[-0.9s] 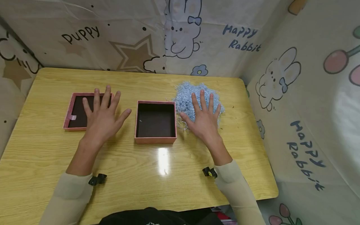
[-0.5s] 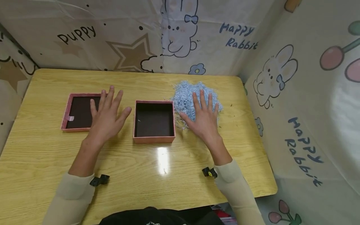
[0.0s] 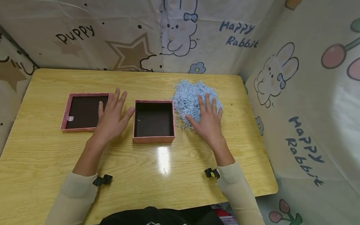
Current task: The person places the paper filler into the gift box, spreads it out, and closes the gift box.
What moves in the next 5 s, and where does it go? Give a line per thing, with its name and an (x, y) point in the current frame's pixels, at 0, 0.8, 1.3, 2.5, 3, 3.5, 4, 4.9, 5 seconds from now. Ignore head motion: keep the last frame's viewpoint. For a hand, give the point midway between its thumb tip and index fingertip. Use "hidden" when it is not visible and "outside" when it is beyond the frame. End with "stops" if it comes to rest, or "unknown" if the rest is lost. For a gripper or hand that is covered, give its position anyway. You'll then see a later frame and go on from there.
clump of blue shredded paper: (200, 105) (200, 105) (200, 110) (202, 105) (208, 98) (212, 95) (213, 83) (194, 78) (188, 81)
left hand: (131, 101) (135, 105) stops
right hand: (193, 105) (200, 109) (202, 111) (211, 103) (219, 93) (225, 87) (230, 75) (210, 71) (203, 73)

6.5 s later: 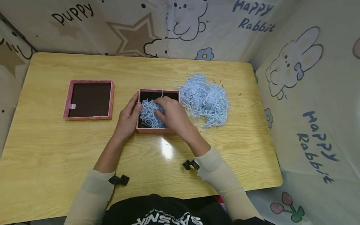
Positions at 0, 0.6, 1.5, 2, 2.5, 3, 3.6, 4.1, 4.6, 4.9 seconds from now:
clump of blue shredded paper: (215, 106) (215, 106) (215, 106) (213, 104) (218, 106) (223, 101) (232, 92) (245, 80) (258, 67) (266, 59)
right hand: (155, 106) (165, 104) (213, 98) (212, 101) (219, 100) (225, 98) (237, 88) (247, 75) (261, 60) (271, 52)

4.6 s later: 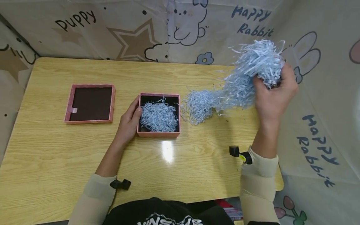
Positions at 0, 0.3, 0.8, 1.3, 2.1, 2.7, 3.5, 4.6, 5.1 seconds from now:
clump of blue shredded paper: (254, 71) (261, 63) (257, 56) (225, 56) (178, 52) (164, 68) (160, 104) (155, 110) (153, 111)
right hand: (259, 64) (268, 56) (263, 50) (232, 53) (192, 48) (173, 63) (166, 102) (158, 109) (153, 113)

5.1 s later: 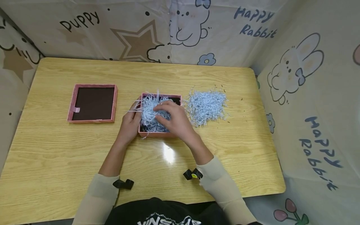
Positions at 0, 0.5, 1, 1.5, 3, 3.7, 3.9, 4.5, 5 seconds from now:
clump of blue shredded paper: (206, 106) (206, 106) (206, 106) (206, 106) (195, 109) (168, 110) (163, 110) (154, 113) (153, 115)
left hand: (143, 103) (143, 102) (143, 103) (143, 103) (143, 103) (143, 103) (143, 103) (142, 106) (143, 110)
right hand: (155, 113) (158, 112) (193, 101) (211, 100) (200, 106) (177, 106) (171, 106) (161, 111) (159, 112)

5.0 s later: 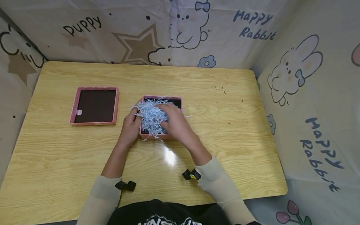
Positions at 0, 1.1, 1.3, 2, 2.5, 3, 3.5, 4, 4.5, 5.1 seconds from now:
left hand: (144, 112) (143, 109) (143, 112) (144, 105) stops
right hand: (160, 114) (154, 115) (153, 115) (154, 115) (155, 110) (156, 111) (150, 119) (150, 121) (149, 123) (151, 117)

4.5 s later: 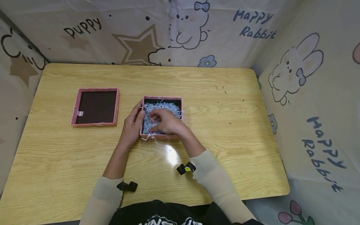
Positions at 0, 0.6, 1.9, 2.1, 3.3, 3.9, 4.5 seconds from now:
right hand: (149, 124) (151, 118) (148, 117) (150, 115) (148, 111) (149, 116) (153, 111)

